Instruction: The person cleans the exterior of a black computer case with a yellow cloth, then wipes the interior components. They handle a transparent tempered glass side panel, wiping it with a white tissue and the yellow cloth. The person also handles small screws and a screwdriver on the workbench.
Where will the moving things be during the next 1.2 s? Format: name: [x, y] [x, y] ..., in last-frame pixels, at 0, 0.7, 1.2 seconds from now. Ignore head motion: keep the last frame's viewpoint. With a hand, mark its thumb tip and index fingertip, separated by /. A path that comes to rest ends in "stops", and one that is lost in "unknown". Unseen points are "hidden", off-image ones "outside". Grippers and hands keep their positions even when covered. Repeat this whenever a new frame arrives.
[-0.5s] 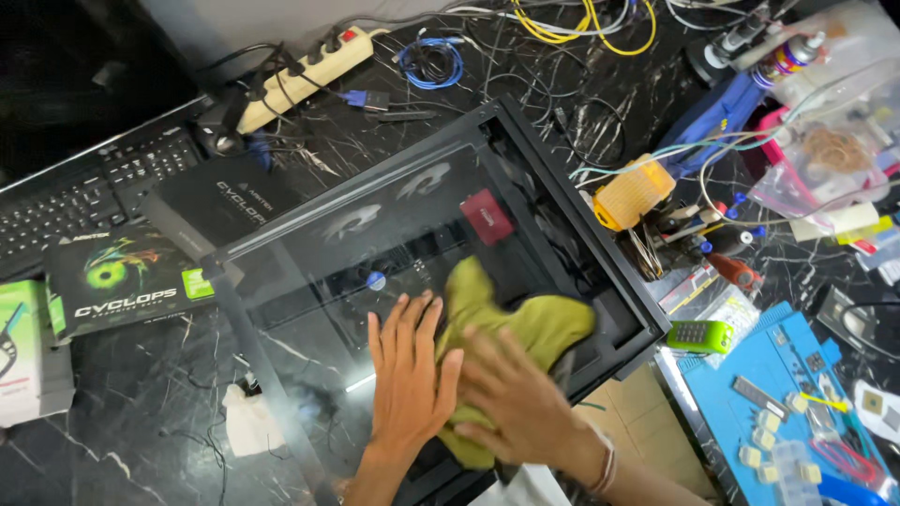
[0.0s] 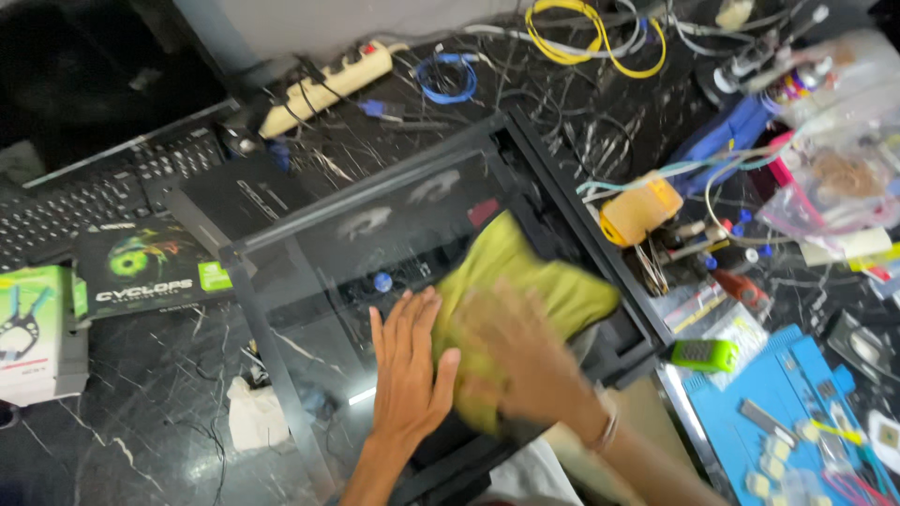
yellow microfiber cloth: [509, 309] [483, 329] [408, 378]
left hand: [451, 352]/[441, 306] [327, 413]/[319, 377] [260, 453]/[270, 389]
right hand: [466, 387]/[461, 318] [438, 415]/[424, 331] [399, 481]/[363, 399]

